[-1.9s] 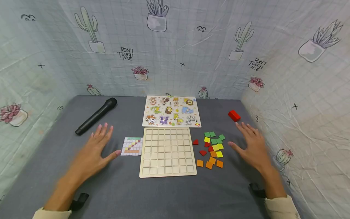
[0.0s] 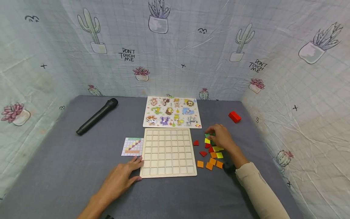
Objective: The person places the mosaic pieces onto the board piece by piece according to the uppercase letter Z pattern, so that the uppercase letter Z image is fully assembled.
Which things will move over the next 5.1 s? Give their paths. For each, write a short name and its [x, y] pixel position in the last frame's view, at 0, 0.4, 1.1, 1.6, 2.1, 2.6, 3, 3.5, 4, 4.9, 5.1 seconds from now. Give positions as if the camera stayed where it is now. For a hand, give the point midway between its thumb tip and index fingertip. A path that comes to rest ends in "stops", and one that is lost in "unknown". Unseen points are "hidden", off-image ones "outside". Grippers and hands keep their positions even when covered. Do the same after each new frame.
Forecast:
green square tile: [207, 136] [207, 136] [187, 133] [159, 133] [151, 132] [149, 133] [149, 133] [149, 132] [155, 132] stops
right hand: [206, 136] [206, 136] [186, 132] [158, 132] [148, 129] [148, 131] [149, 132] [148, 132] [154, 131] [165, 131] [176, 131]

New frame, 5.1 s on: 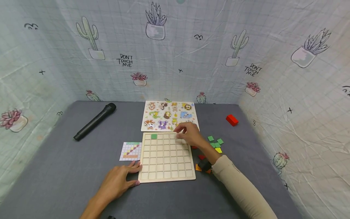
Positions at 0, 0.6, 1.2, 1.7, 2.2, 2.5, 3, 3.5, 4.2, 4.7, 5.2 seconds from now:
green square tile: [211, 138] [211, 138] [210, 138] [199, 133] [181, 132] [170, 135] [161, 136] stops
right hand: [174, 134] [205, 136] [208, 139] [198, 132] [180, 133] [169, 135] [160, 135] [159, 136] [178, 135] [205, 139] [219, 143]

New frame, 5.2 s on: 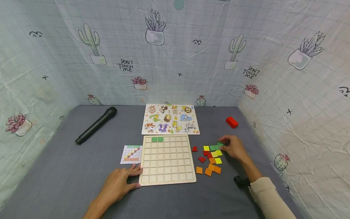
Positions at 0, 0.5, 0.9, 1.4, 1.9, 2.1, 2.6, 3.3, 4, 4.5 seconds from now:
green square tile: [220, 144] [219, 144] [216, 141] [197, 138] [180, 138] [175, 138] [166, 138] stops
right hand: [219, 145] [219, 144] [216, 140] [197, 137] [180, 136] [174, 136] [165, 137] [166, 138] [167, 138] [176, 139]

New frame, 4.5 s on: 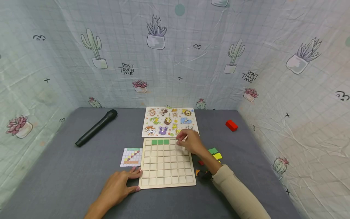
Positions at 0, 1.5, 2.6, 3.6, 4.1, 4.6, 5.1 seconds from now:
green square tile: [211, 151] [210, 151] [203, 149] [179, 142] [174, 140] [172, 141] [171, 141]
right hand: [176, 141] [207, 151] [203, 148] [180, 141] [174, 139] [172, 140] [171, 141]

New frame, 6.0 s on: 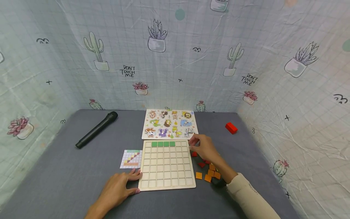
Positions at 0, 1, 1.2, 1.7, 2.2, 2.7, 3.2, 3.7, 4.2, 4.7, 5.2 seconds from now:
green square tile: [216, 154] [216, 154] [216, 154] [216, 154] [214, 154] [204, 150] [188, 146] [178, 144] stops
right hand: [188, 146] [216, 155] [216, 156] [215, 155] [214, 155] [205, 149] [188, 146] [178, 144] [178, 143] [178, 144] [181, 144]

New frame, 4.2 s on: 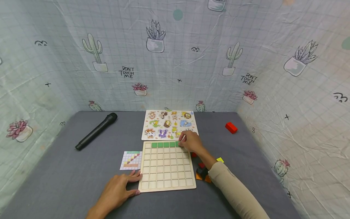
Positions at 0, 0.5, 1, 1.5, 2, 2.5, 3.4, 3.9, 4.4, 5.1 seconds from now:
red mosaic tile: [194, 155] [194, 155] [194, 155] [194, 155] [194, 155] [194, 156] [182, 151] [179, 150] stops
right hand: [178, 143] [178, 144] [181, 145] [193, 153] [193, 156] [193, 156] [181, 150] [179, 148] [177, 149] [180, 148]

